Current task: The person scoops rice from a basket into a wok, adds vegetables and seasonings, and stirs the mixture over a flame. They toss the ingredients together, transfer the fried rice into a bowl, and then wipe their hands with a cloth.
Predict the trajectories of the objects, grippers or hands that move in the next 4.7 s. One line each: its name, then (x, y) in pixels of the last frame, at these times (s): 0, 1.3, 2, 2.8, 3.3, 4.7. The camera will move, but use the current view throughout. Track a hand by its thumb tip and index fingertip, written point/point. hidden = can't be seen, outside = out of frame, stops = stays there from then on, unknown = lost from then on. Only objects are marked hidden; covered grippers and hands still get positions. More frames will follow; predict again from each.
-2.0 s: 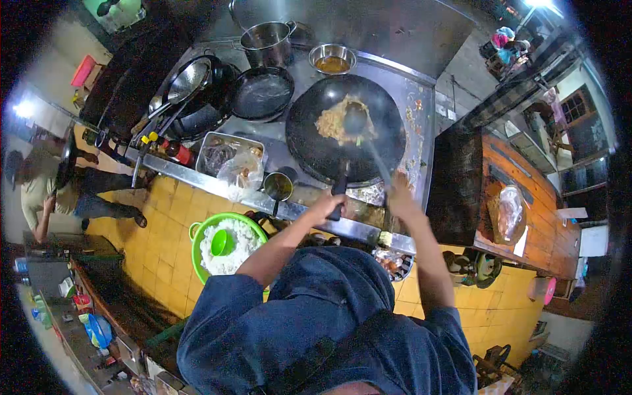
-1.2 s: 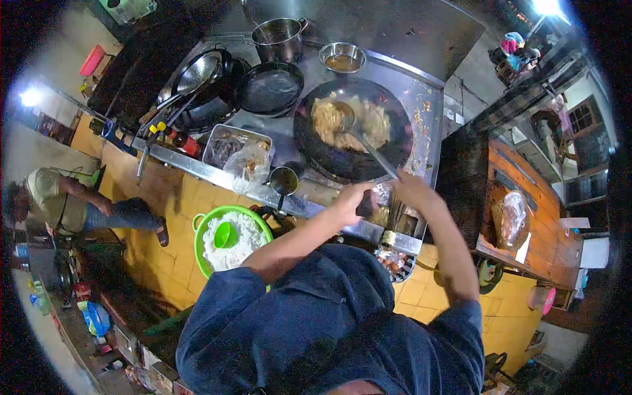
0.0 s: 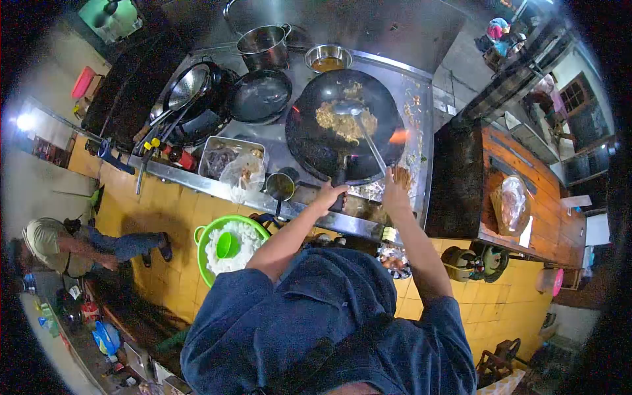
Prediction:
long-handled metal ladle: (367, 138) (371, 164) (382, 153) (363, 145) (370, 164) (362, 144)
left hand: (349, 186)/(346, 188) (364, 221)/(361, 222) (354, 215)/(353, 219) (369, 185)/(365, 192) (363, 210)/(361, 216) (346, 184)/(345, 189)
right hand: (397, 183)/(396, 164) (413, 215)/(412, 191) (413, 207)/(413, 187) (403, 182)/(403, 171) (420, 214)/(411, 192) (386, 196)/(389, 182)

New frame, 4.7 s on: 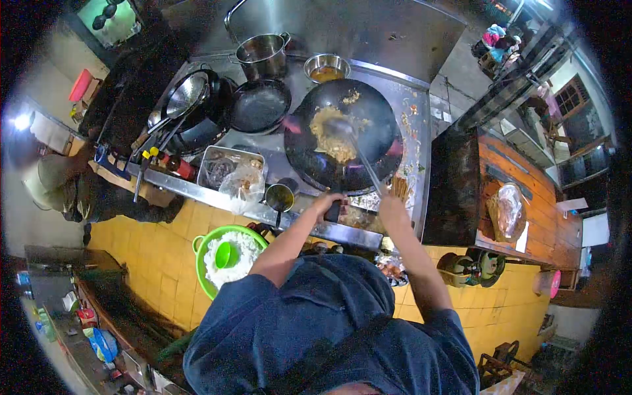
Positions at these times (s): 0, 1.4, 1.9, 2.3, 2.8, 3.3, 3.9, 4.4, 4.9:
black wok with long handle: (342, 131) (344, 130) (344, 133) (345, 141) (347, 150) (344, 145) (346, 149) (346, 145) (345, 136)
long-handled metal ladle: (361, 156) (368, 153) (360, 161) (371, 179) (374, 179) (373, 190) (372, 176) (371, 185) (380, 164)
left hand: (345, 195)/(344, 200) (347, 197)/(346, 199) (351, 193)/(353, 199) (356, 215)/(353, 218) (365, 246)/(363, 253) (355, 219)/(353, 228) (362, 249)/(360, 254) (361, 231)/(357, 236) (343, 206)/(341, 210)
right hand: (385, 207)/(388, 193) (389, 201)/(392, 180) (384, 197)/(385, 181) (410, 221)/(409, 209) (403, 230)/(408, 213) (404, 238)/(408, 218) (397, 230)/(401, 215) (401, 232)/(402, 214) (399, 219)/(404, 198)

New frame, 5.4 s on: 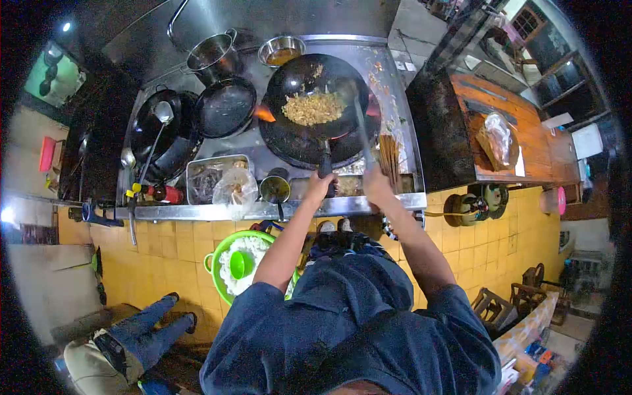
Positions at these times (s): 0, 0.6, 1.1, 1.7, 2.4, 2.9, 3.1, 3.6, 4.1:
black wok with long handle: (317, 99) (317, 104) (324, 119) (320, 111) (324, 106) (324, 106) (324, 106) hidden hidden
long-handled metal ladle: (361, 128) (334, 135) (361, 142) (371, 115) (347, 134) (390, 171) (452, 222) (495, 328) (479, 362)
left hand: (336, 176)/(334, 177) (340, 167)/(342, 173) (369, 206)/(365, 211) (342, 178)/(342, 182) (328, 217)/(330, 221) (359, 221)/(363, 225) (436, 246)/(436, 251) (472, 335)/(471, 331) (482, 346)/(481, 348)
right hand: (365, 173)/(371, 168) (362, 171)/(363, 159) (408, 186)/(407, 165) (411, 170)/(411, 146) (365, 163)/(360, 167) (405, 201)/(396, 217) (458, 275)/(451, 254) (444, 368)/(441, 368) outside

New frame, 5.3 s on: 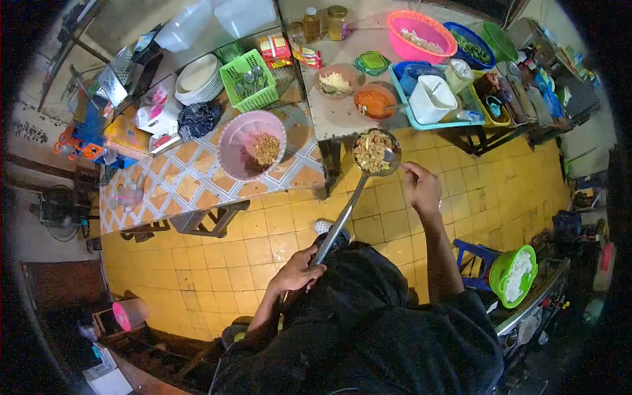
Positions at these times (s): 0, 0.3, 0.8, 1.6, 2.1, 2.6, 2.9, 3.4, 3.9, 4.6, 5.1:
long-handled metal ladle: (349, 209) (359, 228) (345, 200) (291, 154) (267, 145) (335, 148) (450, 176) (524, 321) (479, 393) (485, 393) (473, 391)
metal spoon: (396, 161) (404, 186) (426, 173) (299, 126) (336, 133) (332, 114) (332, 114) hidden hidden hidden hidden
left hand: (325, 268)/(323, 261) (326, 290)/(329, 277) (304, 255)/(306, 248) (263, 201)/(265, 199) (246, 202)/(246, 197) (292, 205)/(292, 201) (416, 212)/(413, 209) (513, 306)/(513, 302) (519, 275)/(515, 271) (537, 315)/(536, 314) (553, 307)/(554, 301)
right hand: (411, 171)/(408, 164) (411, 200)/(411, 192) (445, 185)/(446, 185) (323, 232)/(346, 174) (353, 141)/(354, 139) (361, 187)/(366, 179) (401, 233)/(398, 228) (497, 314)/(498, 316) (473, 381)/(469, 384) (478, 385)/(475, 389) (471, 383)/(467, 388)

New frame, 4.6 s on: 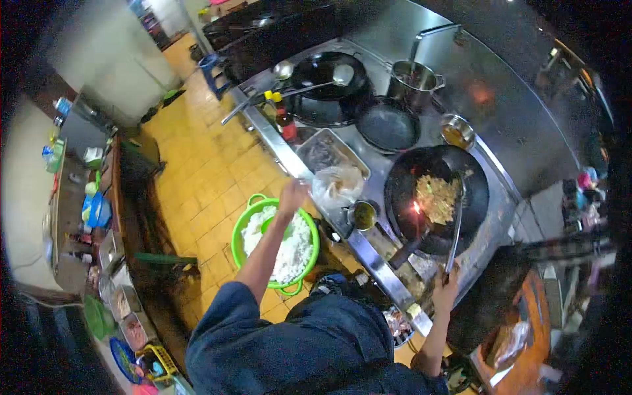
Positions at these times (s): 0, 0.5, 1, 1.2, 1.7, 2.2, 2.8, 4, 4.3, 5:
black wok with long handle: (437, 197) (437, 197) (437, 197) (437, 197) (437, 197) (437, 197) (437, 197) (449, 218) (449, 228) (446, 208)
long-handled metal ladle: (458, 222) (455, 235) (464, 233) (466, 240) (443, 231) (454, 230) (445, 224) (458, 281) (458, 277) (451, 277)
sauce bottle with red label and yellow cap: (284, 120) (288, 123) (367, 126) (388, 133) (342, 104) (301, 121) (294, 130) stops
left hand: (304, 187)/(305, 183) (287, 108)/(278, 109) (402, 144)/(400, 141) (418, 155)/(417, 156) (360, 92)/(351, 88) (305, 104)/(299, 106) (295, 127)/(275, 127) (414, 287)/(411, 291) (410, 311)/(405, 311) (410, 262)/(407, 262)
right hand: (441, 275)/(448, 267) (437, 290)/(447, 280) (446, 289)/(461, 278) (457, 298)/(469, 286) (437, 293)/(439, 286) (445, 289)/(457, 273) (440, 275)/(443, 269) (451, 323)/(453, 314) (447, 322)/(452, 312) (428, 309)/(421, 304)

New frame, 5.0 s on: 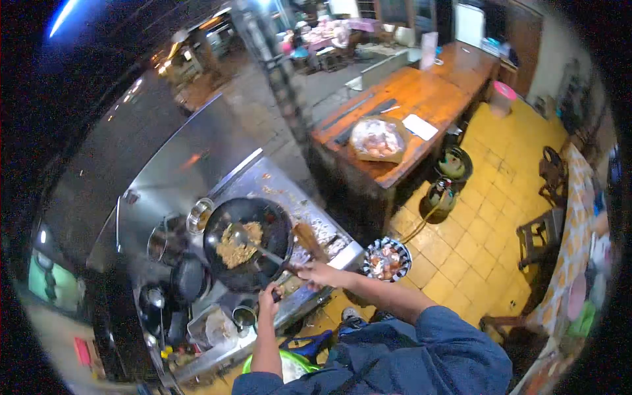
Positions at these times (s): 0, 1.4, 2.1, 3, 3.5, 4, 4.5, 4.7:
white plate: hidden hidden hidden (600, 225) (607, 222) (598, 217) (587, 220) (587, 216)
dark checkered cloth: hidden (592, 268) (592, 268) (595, 222) (585, 246) hidden hidden hidden
left hand: (274, 283)/(275, 286) (509, 213)/(506, 216) (584, 224)/(582, 226) (591, 215)/(587, 222) (599, 217)/(595, 223) (586, 204)/(583, 208) (574, 216)/(566, 221) (565, 207)/(557, 208)

